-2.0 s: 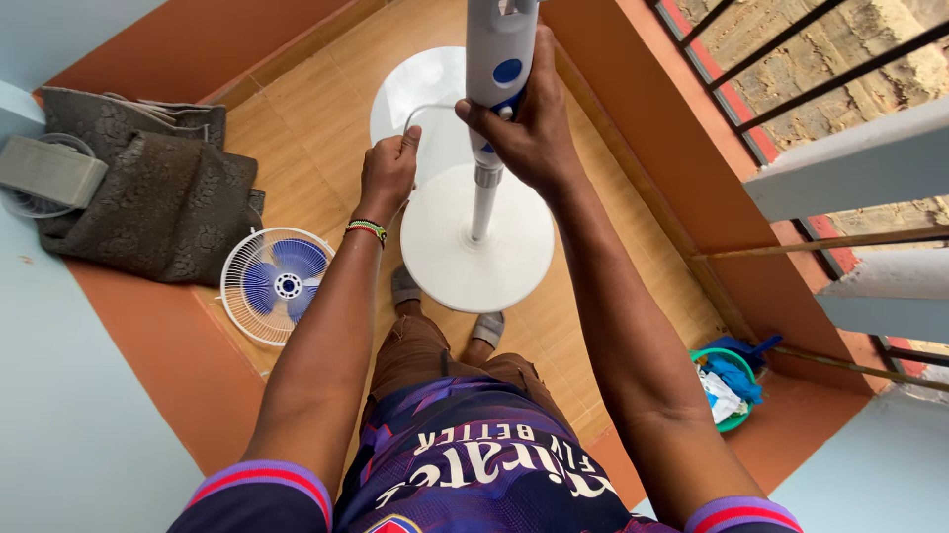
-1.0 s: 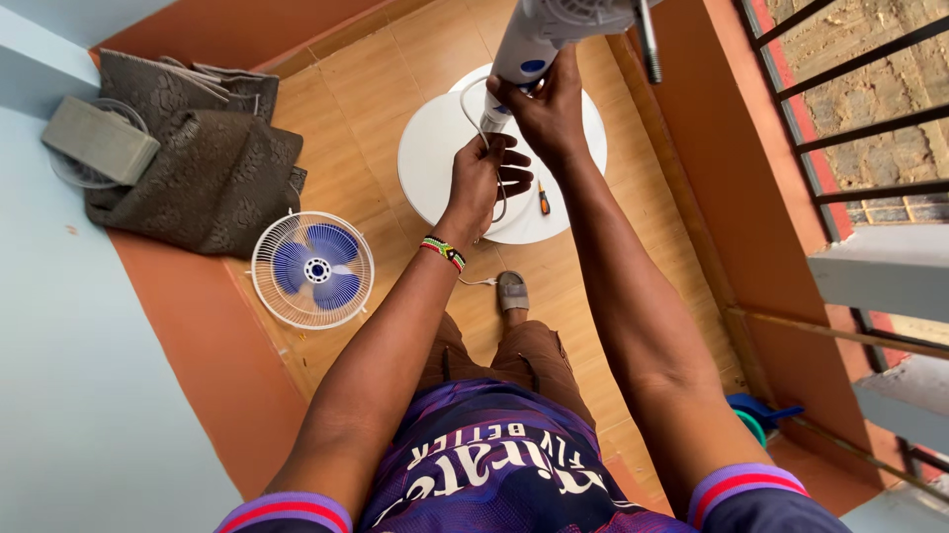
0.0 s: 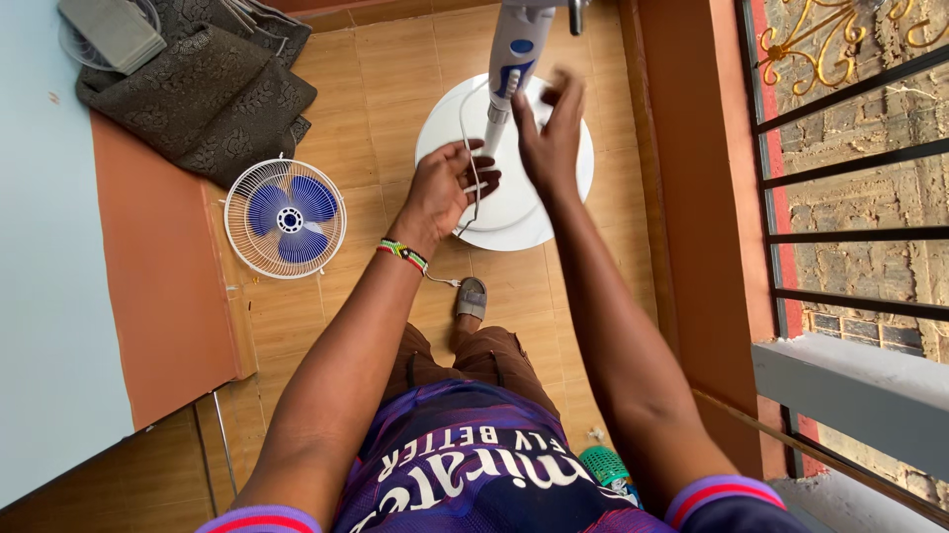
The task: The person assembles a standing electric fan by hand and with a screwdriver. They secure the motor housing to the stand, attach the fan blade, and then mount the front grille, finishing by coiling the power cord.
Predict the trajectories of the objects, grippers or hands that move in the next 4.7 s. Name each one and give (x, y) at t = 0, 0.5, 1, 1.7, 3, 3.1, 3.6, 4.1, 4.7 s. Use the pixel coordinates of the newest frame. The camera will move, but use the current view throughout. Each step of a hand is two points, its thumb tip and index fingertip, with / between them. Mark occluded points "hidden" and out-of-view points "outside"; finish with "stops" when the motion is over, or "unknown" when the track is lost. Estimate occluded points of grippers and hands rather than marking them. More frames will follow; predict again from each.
white power cord with plug: (474, 181) (457, 178) (457, 197) (516, 182) (557, 203) (544, 220) (529, 234) (484, 251) (457, 243)
left hand: (465, 150)/(481, 148) (452, 167)/(466, 209) (446, 180)/(461, 210) (476, 199)/(499, 234) (514, 238)/(526, 252) (511, 245)/(523, 256) (505, 243)/(531, 255) (459, 278)/(503, 247) (455, 220)/(459, 232)
right hand: (515, 96)/(553, 74) (496, 129)/(489, 130) (462, 215)/(446, 234) (514, 212)/(493, 231) (519, 226)/(488, 215) (541, 215)/(510, 212) (577, 197)/(549, 197) (494, 234)/(490, 216) (458, 278)/(453, 263)

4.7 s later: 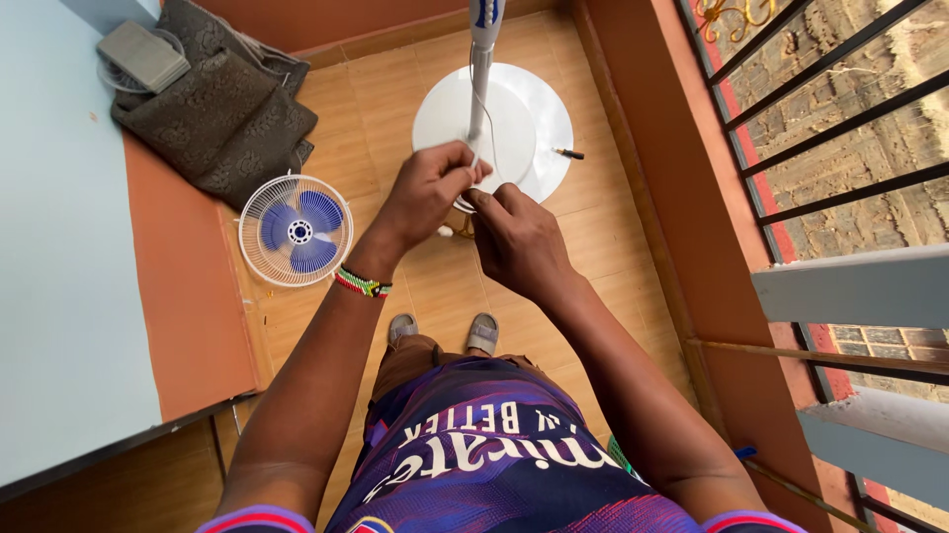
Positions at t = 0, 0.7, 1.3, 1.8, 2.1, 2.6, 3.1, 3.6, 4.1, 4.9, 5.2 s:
white power cord with plug: (473, 185) (492, 222) (421, 149) (485, 184) (514, 183) (547, 181) (540, 169) (542, 170) (534, 174) (504, 174) (457, 140)
left hand: (469, 165)/(473, 178) (497, 194)/(519, 208) (340, 93)/(369, 110) (483, 168)/(493, 196) (508, 157)/(514, 188) (464, 116)/(462, 153) (541, 153)/(538, 143) (540, 167)/(528, 145) (536, 175)/(512, 177) (478, 145)/(492, 190) (372, 99)/(396, 139)
right hand: (477, 219)/(473, 202) (515, 175)/(533, 180) (510, 205)/(513, 202) (492, 179)/(509, 177) (535, 153)/(520, 183) (595, 146)/(580, 182) (576, 153)/(557, 184) (589, 141)/(571, 179) (569, 140)/(560, 177) (522, 135)/(526, 163) (487, 167)/(481, 177)

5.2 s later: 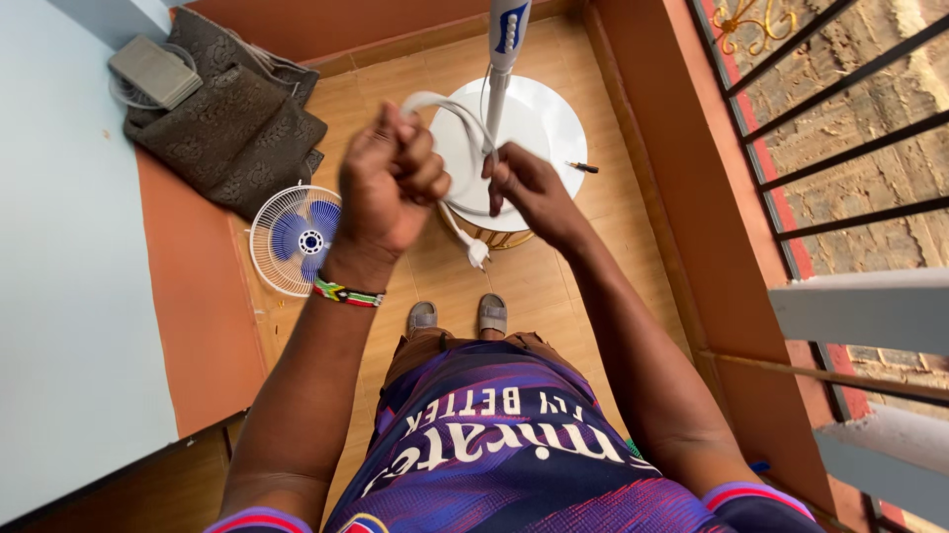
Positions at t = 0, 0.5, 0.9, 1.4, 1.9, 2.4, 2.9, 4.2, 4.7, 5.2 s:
white power cord with plug: (463, 141) (437, 185) (450, 197) (423, 197) (420, 181) (440, 184) (434, 185) (443, 147) (435, 148) (355, 385)
left hand: (379, 102)/(402, 140) (422, 112)/(437, 140) (454, 152)/(466, 186) (404, 146)/(417, 172) (450, 192)/(434, 180) (437, 185)/(467, 174) (438, 198)/(432, 180) (462, 207)/(467, 216) (459, 198)/(458, 212) (454, 224)/(455, 232)
right hand: (492, 168)/(486, 177) (456, 201)/(449, 195) (470, 155)/(468, 176) (479, 148)/(489, 175) (492, 138)/(494, 166) (490, 136)/(490, 169) (476, 142)/(485, 175) (488, 186)/(492, 168) (480, 216)/(475, 199) (464, 240)/(462, 230)

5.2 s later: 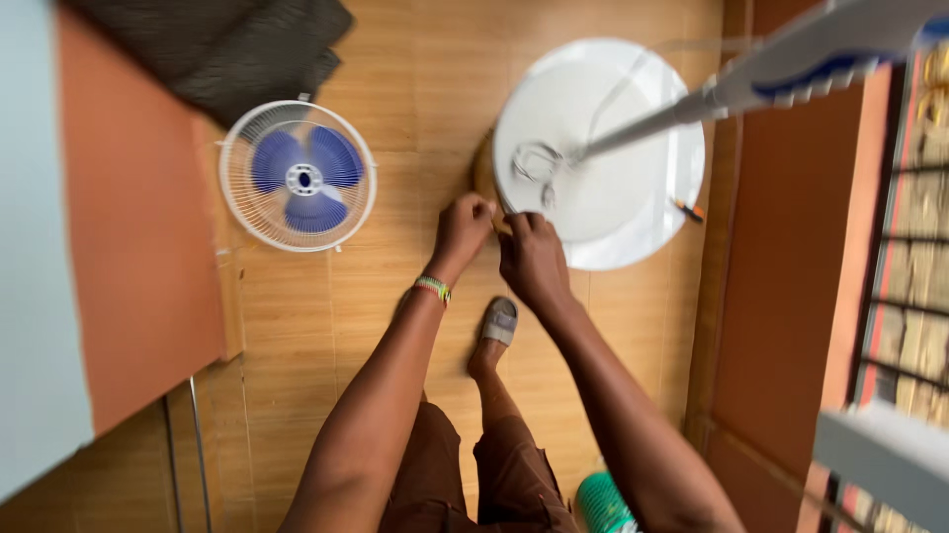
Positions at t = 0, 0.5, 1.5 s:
small dark twist tie: (501, 210) outside hidden
left hand: (494, 202)/(490, 210) outside unknown
right hand: (505, 239)/(507, 223) outside unknown

